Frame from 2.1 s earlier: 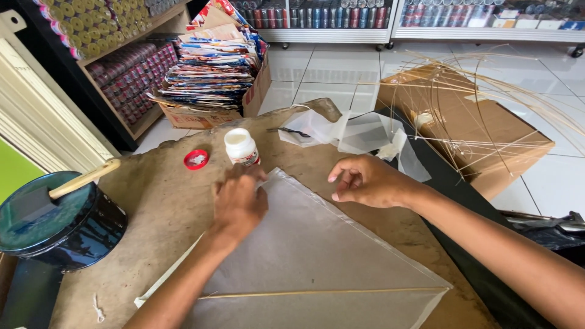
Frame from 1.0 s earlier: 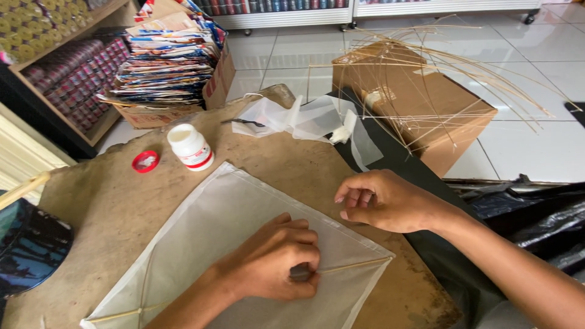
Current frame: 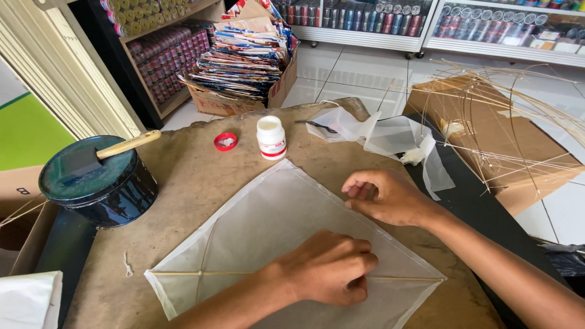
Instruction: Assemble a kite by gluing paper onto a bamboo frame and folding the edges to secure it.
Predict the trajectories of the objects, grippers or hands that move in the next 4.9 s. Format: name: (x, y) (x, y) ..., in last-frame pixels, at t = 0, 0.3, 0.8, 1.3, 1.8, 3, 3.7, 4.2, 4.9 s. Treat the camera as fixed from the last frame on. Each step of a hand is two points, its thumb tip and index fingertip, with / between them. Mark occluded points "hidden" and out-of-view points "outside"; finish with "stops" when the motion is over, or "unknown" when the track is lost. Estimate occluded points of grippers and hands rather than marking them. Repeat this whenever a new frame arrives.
white paper kite with bamboo frame: (285, 263) (277, 269) (252, 286) (254, 273) (267, 260) (274, 250) stops
left hand: (354, 279)/(349, 273) (351, 286)/(346, 277) (327, 279)/(323, 272) (323, 255)/(308, 247) (343, 235)/(344, 208) (349, 223)/(351, 198) (353, 218)/(347, 202) (350, 218)/(350, 201) (345, 205)/(344, 205)
right hand: (347, 205)/(343, 198) (342, 203)/(338, 197) (334, 197)/(328, 188) (341, 201)/(336, 193) (373, 221)/(362, 203) (374, 218)/(364, 179) (374, 216)/(358, 177) (373, 217)/(357, 177) (379, 213)/(362, 179)

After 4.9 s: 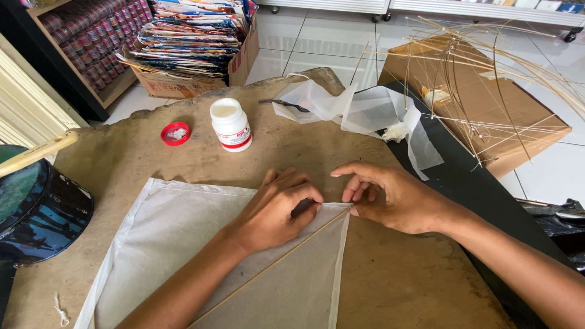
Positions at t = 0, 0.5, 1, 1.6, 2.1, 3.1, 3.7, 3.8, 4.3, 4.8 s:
left hand: (317, 207)/(316, 207) (318, 211)/(312, 212) (315, 210)/(312, 204) (314, 205)/(313, 206) (314, 203)/(314, 203) (300, 204)/(299, 204) (292, 209)/(289, 208) (293, 210)/(286, 209) (291, 209)/(287, 206) (287, 212)/(288, 212)
right hand: (355, 212)/(333, 175) (354, 214)/(332, 176) (356, 211)/(333, 179) (357, 204)/(333, 172) (347, 208)/(328, 170) (348, 210)/(323, 174) (350, 213)/(320, 182) (350, 211)/(320, 186) (353, 214)/(323, 187) (353, 213)/(327, 188)

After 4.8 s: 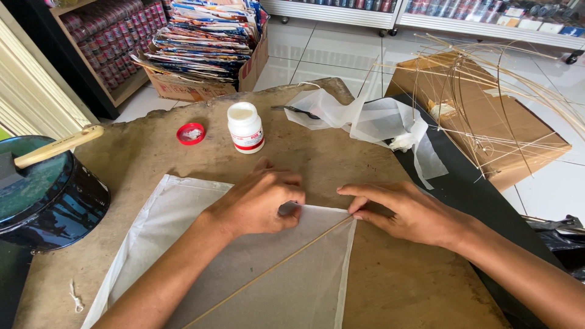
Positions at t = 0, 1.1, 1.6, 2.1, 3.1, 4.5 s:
left hand: (294, 213)/(295, 213) (298, 216)/(298, 218) (300, 212)/(301, 214) (300, 214)/(302, 214) (305, 214)/(305, 210) (308, 218)/(316, 211)
right hand: (359, 216)/(335, 190) (364, 219)/(330, 187) (379, 221)/(334, 187) (382, 219)/(335, 188) (384, 224)/(346, 205) (380, 238)/(357, 209)

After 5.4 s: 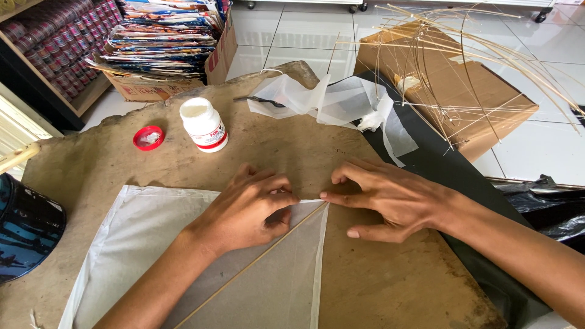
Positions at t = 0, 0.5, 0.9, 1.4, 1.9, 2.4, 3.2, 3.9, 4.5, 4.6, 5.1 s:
right hand: (353, 234)/(332, 203) (356, 230)/(342, 198) (352, 224)/(333, 200) (338, 203)/(306, 178) (333, 199)/(305, 178) (339, 202)/(305, 169) (338, 205)/(307, 167) (346, 207)/(313, 176) (344, 220)/(309, 179) (343, 221)/(308, 180) (338, 201)/(314, 174)

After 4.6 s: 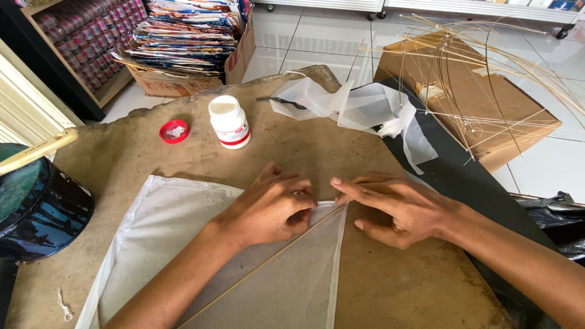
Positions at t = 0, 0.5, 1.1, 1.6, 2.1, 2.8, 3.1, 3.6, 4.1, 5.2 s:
white paper kite with bamboo frame: (232, 267) (232, 267) (233, 268) (237, 270) (245, 272) (251, 268) stops
left hand: (305, 212)/(306, 215) (306, 212)/(306, 215) (304, 212)/(303, 216) (305, 214)/(304, 211) (287, 221)/(299, 201) (229, 187)/(233, 190) (215, 195)/(224, 192) (228, 198)/(233, 188) (257, 201)/(262, 196) (274, 211)/(270, 206)
right hand: (360, 221)/(328, 178) (355, 201)/(333, 173) (361, 219)/(327, 178) (357, 227)/(323, 185) (343, 223)/(325, 178) (333, 219)/(315, 169) (332, 221)/(313, 170) (333, 218)/(315, 172) (335, 219)/(316, 172) (333, 217)/(310, 181)

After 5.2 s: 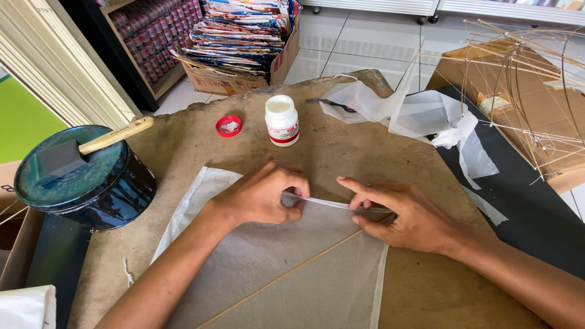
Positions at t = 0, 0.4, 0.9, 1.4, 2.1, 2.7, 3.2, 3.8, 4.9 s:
left hand: (302, 207)/(298, 202) (301, 209)/(293, 205) (298, 207)/(289, 206) (299, 209)/(291, 209) (293, 209)/(299, 208) (300, 210)/(300, 210) (300, 209)/(309, 209) (298, 211)/(318, 210) (295, 212)/(318, 211)
right hand: (361, 220)/(340, 181) (372, 222)/(338, 185) (390, 229)/(349, 204) (389, 228)/(345, 190) (380, 231)/(339, 198) (349, 219)/(329, 188) (351, 217)/(326, 189) (358, 224)/(328, 196) (381, 227)/(342, 189)

